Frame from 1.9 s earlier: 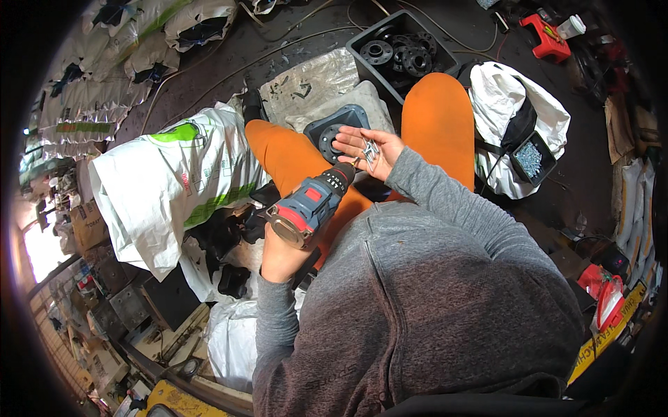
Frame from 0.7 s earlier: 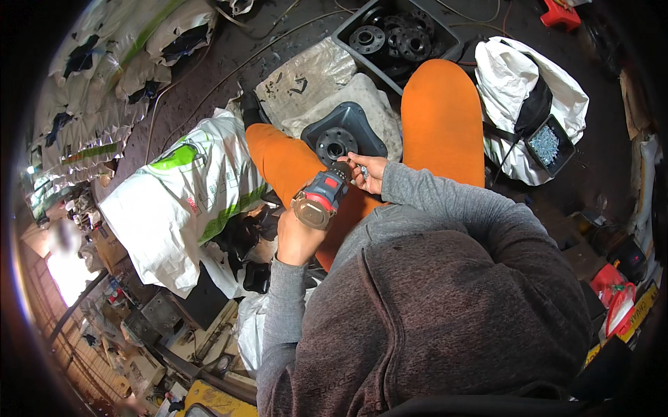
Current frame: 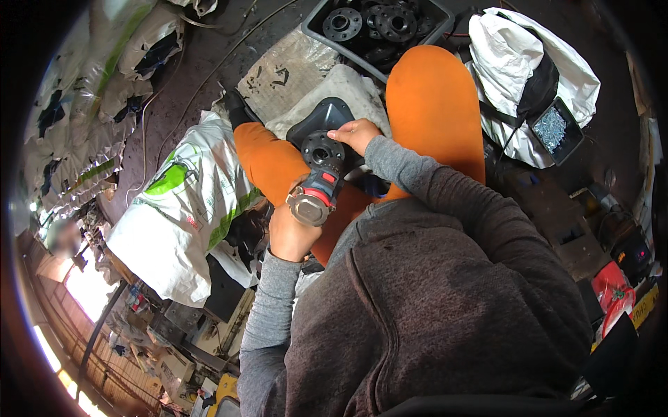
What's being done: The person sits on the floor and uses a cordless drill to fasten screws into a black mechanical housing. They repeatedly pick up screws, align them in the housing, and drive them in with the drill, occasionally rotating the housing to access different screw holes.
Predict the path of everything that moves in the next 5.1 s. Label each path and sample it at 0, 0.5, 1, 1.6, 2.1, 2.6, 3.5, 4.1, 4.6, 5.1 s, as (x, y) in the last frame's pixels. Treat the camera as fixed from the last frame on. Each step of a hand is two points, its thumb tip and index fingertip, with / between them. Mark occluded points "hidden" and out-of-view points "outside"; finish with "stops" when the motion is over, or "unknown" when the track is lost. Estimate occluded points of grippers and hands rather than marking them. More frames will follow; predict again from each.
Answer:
cordless drill: (315, 194) (301, 191) (299, 219) (315, 213) (289, 172) (289, 170) (299, 154) (339, 231) stops
handful of silver screws: (355, 139) (354, 120) (352, 149) (355, 160) (367, 133) hidden hidden hidden hidden hidden
black housing with flange: (324, 133) (323, 133) (319, 133) (319, 133) (319, 133) (323, 129) (326, 129) (224, 226) hidden hidden
left hand: (319, 213)/(312, 196) (314, 219)/(304, 202) (309, 247)/(302, 238) (313, 243)/(300, 220) (299, 198)/(288, 185) (301, 194)/(291, 177) (299, 186)/(295, 169) (240, 245)/(235, 230) (247, 280)/(241, 274) (144, 229)/(137, 228)
right hand: (328, 137)/(336, 137) (333, 123)/(339, 117) (341, 133)/(327, 131) (341, 145)/(328, 147) (354, 113)/(349, 122) (332, 134)/(338, 135) (331, 139)/(338, 133) (235, 162)/(240, 165) (313, 94)/(322, 85) (331, 105)/(324, 111)

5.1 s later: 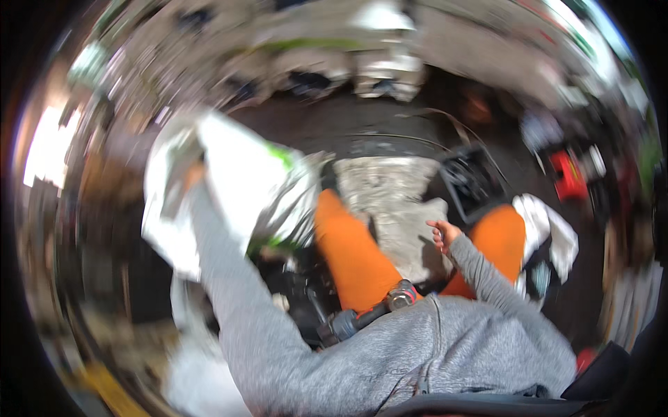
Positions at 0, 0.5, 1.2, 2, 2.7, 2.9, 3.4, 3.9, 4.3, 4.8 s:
cordless drill: (371, 313) (371, 313) (371, 313) (398, 311) (389, 290) (388, 291) (376, 293) (394, 305) (381, 251) (384, 241)
handful of silver screws: hidden hidden hidden hidden (452, 268) (450, 270) (445, 276) (456, 288) hidden hidden
black square housing: hidden (194, 172) (434, 243) (431, 243) stops
round black flange with holes: hidden hidden (493, 191) (434, 249) (440, 245) stops
left hand: (209, 160)/(203, 152) (190, 181)/(176, 181) (434, 263)/(430, 248) (394, 320)/(396, 290) (411, 308)/(406, 282) (410, 309)/(406, 287) (401, 311)/(397, 292) (405, 315)/(414, 288) (404, 268)/(402, 253) (404, 251)/(407, 240)
right hand: (437, 223)/(427, 225) (498, 207)/(494, 205) (488, 198)/(493, 199) (442, 258)/(441, 254) (452, 253)/(441, 246) (449, 255)/(437, 251) (443, 261)/(432, 262) (442, 276)/(435, 280) (450, 249)/(442, 252) (435, 239)/(433, 246)

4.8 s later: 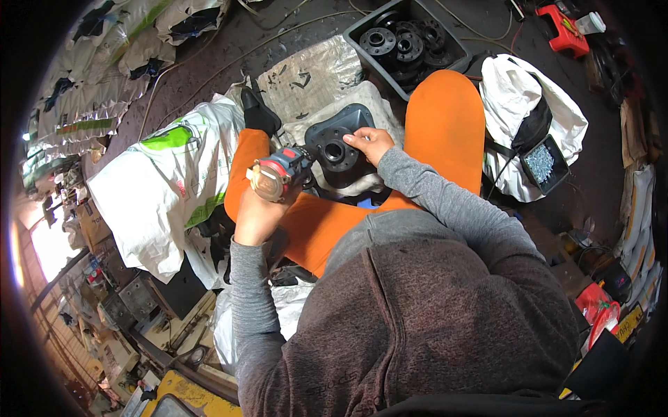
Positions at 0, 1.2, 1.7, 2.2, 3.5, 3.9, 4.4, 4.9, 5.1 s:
cordless drill: (279, 173) (272, 167) (297, 168) (299, 161) (303, 214) (308, 226) (297, 220) (301, 195) (328, 191)
left hand: (291, 185)/(290, 170) (295, 184)/(288, 172) (305, 181)/(299, 166) (307, 179)/(298, 161) (321, 237)/(315, 219) (322, 243)/(317, 219) (308, 238)/(303, 217) (310, 213)/(303, 193) (316, 209)/(315, 180)
right hand: (343, 138)/(349, 144) (340, 138)/(349, 143) (347, 142)/(360, 144) (349, 144)/(361, 145) (359, 151)/(346, 150) (358, 160)/(347, 160) (366, 166)/(357, 163) (356, 145)/(360, 148) (351, 147)/(358, 150)

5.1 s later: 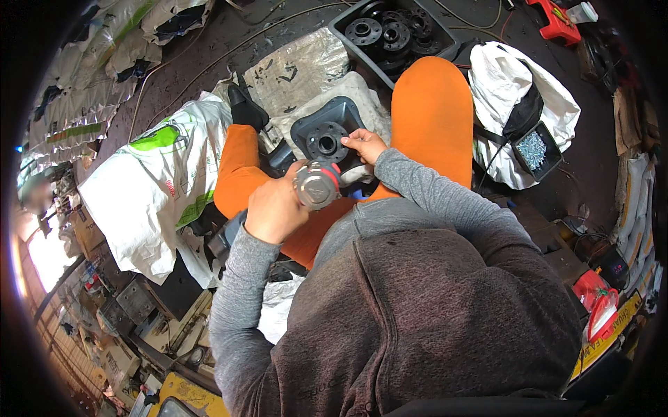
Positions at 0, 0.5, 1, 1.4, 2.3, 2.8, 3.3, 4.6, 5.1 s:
cordless drill: (316, 183) (304, 150) (305, 179) (296, 178) (299, 214) (291, 208) (300, 213) (305, 205) (308, 169)
left hand: (305, 202)/(303, 172) (297, 178)/(292, 159) (301, 194)/(293, 180) (305, 193)/(295, 178) (322, 229)/(315, 210) (313, 222)/(306, 204) (317, 227)/(311, 209) (318, 223)/(304, 185) (318, 188)/(309, 173)
right hand: (339, 138)/(346, 141) (339, 139)/(348, 143) (338, 137)/(348, 142) (339, 138)/(348, 143) (356, 139)/(340, 138) (347, 145)/(331, 148) (348, 143)/(342, 147) (361, 149)/(351, 151) (338, 132)/(341, 134)

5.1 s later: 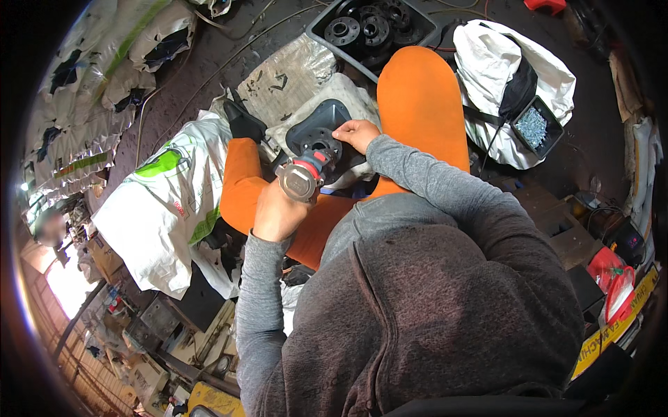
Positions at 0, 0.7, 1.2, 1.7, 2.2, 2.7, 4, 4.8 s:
cordless drill: (303, 176) (311, 177) (295, 203) (283, 206) (288, 209) (291, 206) (284, 168) (293, 165)
handful of silver screws: hidden hidden (362, 125) (351, 143) (348, 149) (348, 151) hidden hidden
left hand: (314, 194)/(305, 180) (317, 192)/(312, 177) (317, 218)/(311, 204) (305, 225)/(296, 208) (306, 228)/(302, 212) (308, 224)/(304, 208) (298, 185)/(288, 174) (300, 176)/(295, 160)
right hand: (332, 135)/(337, 136) (331, 141)/(339, 141) (350, 105)/(340, 109) (343, 124)/(326, 125) (339, 136)/(322, 126) (337, 137)/(322, 130) (330, 140)/(335, 138) (329, 148)/(336, 142)

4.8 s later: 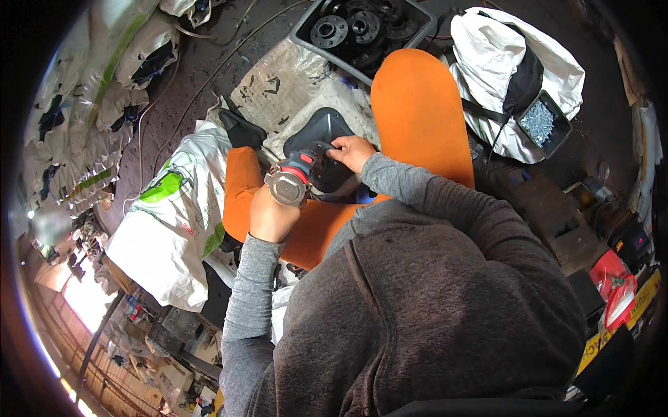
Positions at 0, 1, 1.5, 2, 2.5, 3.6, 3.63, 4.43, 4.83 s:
cordless drill: (292, 179) (325, 242) (325, 242) (325, 242) (325, 242) (325, 242) (325, 242) (304, 244) (288, 251)
black square housing: (322, 141) (218, 268) hidden hidden hidden hidden hidden hidden hidden
round black flange with holes: (319, 157) (240, 255) hidden hidden hidden hidden hidden hidden hidden
black square housing: hidden hidden hidden hidden (186, 222) (310, 166) stops
round black flange with holes: (329, 31) (329, 31) (329, 31) (329, 31) (328, 27) (327, 143) (327, 144) (320, 144) (311, 154)
left hand: (299, 192)/(293, 176) (236, 286)/(236, 278) (162, 282)/(158, 279) (160, 249)/(158, 254) (232, 219)/(211, 198) (312, 174)/(288, 153) (304, 183)/(279, 162) (319, 258)/(293, 237) (311, 264)/(284, 241)
right hand: (327, 154)/(334, 145) (246, 227)/(245, 223) (377, 82)/(358, 68) (504, 80)/(494, 65) (344, 42)/(333, 33) (352, 155)/(338, 144) (351, 155)/(338, 146) (331, 139)/(317, 124) (333, 149)/(321, 139)

